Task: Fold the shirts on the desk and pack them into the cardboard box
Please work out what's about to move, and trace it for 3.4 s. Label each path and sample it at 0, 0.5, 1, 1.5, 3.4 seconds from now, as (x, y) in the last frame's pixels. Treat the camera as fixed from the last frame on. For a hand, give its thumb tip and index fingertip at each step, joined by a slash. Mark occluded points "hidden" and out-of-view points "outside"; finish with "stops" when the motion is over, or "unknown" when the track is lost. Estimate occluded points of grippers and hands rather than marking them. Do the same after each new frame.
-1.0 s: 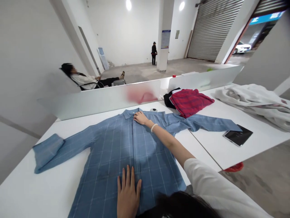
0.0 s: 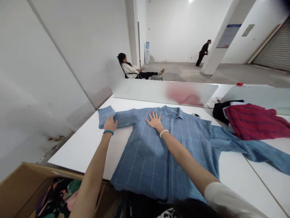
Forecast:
left hand: (117, 121)/(115, 117) (94, 115)/(92, 117) (104, 113)/(101, 113) (117, 106)/(120, 102) (138, 122)/(139, 123)

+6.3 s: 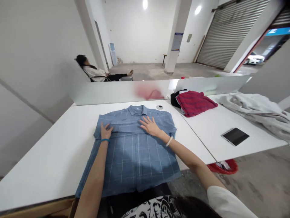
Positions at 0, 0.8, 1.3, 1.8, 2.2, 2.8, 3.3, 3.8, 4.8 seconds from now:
blue checked button-up shirt: (135, 144) (139, 139) (139, 139) (139, 139) (140, 139) (139, 143) (139, 143) (141, 151) (147, 154)
right hand: (142, 127)/(140, 121) (155, 118)/(156, 112) (160, 139)/(160, 130) (187, 149)/(183, 145) (188, 175)/(184, 170) (194, 186)/(193, 190) (205, 185)/(199, 187) (204, 182)/(207, 183) (210, 217)/outside

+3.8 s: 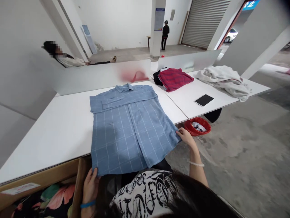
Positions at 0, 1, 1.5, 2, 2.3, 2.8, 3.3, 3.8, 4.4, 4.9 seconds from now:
blue checked button-up shirt: (130, 123) (136, 126) (133, 121) (127, 106) (128, 107) (132, 119) (132, 120) (131, 117) stops
right hand: (176, 130)/(179, 132) (180, 150)/(188, 160) (182, 117)/(181, 124) (140, 92)/(143, 91) (141, 98)/(143, 95) (140, 109)/(140, 104) (133, 112)/(132, 107) (133, 113)/(132, 109) (157, 114)/(154, 109) (147, 127)/(144, 120)

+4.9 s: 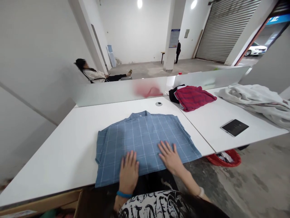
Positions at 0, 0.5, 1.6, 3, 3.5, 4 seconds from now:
blue checked button-up shirt: (143, 143) (143, 143) (143, 143) (154, 146) (154, 145) hidden
left hand: (136, 164)/(135, 154) (145, 130)/(143, 122) (150, 147)/(147, 135) (161, 130)/(156, 123) (154, 125)/(150, 119) (121, 141)/(120, 139)
right hand: (161, 156)/(159, 146) (145, 136)/(142, 127) (200, 134)/(198, 136) (202, 159)/(195, 151) (203, 156)/(197, 151) unknown

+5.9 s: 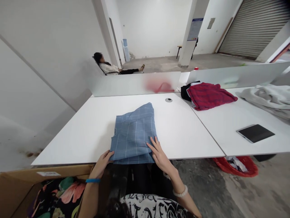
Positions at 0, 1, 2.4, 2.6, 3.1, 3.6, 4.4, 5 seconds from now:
left hand: (115, 150)/(116, 151) (114, 148)/(109, 141) (154, 114)/(151, 110) (158, 111)/(154, 105) (158, 113)/(155, 108) (133, 119)/(127, 115) (129, 121)/(127, 119) (131, 116)/(131, 120)
right hand: (155, 152)/(147, 143) (154, 158)/(148, 147) (143, 147)/(145, 136) (143, 147)/(145, 136) unknown

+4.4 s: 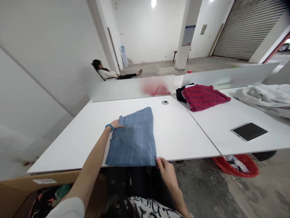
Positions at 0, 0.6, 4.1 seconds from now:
blue checked button-up shirt: (134, 138) (135, 139) outside
right hand: (157, 158)/(156, 165) (152, 156)/(150, 156) outside

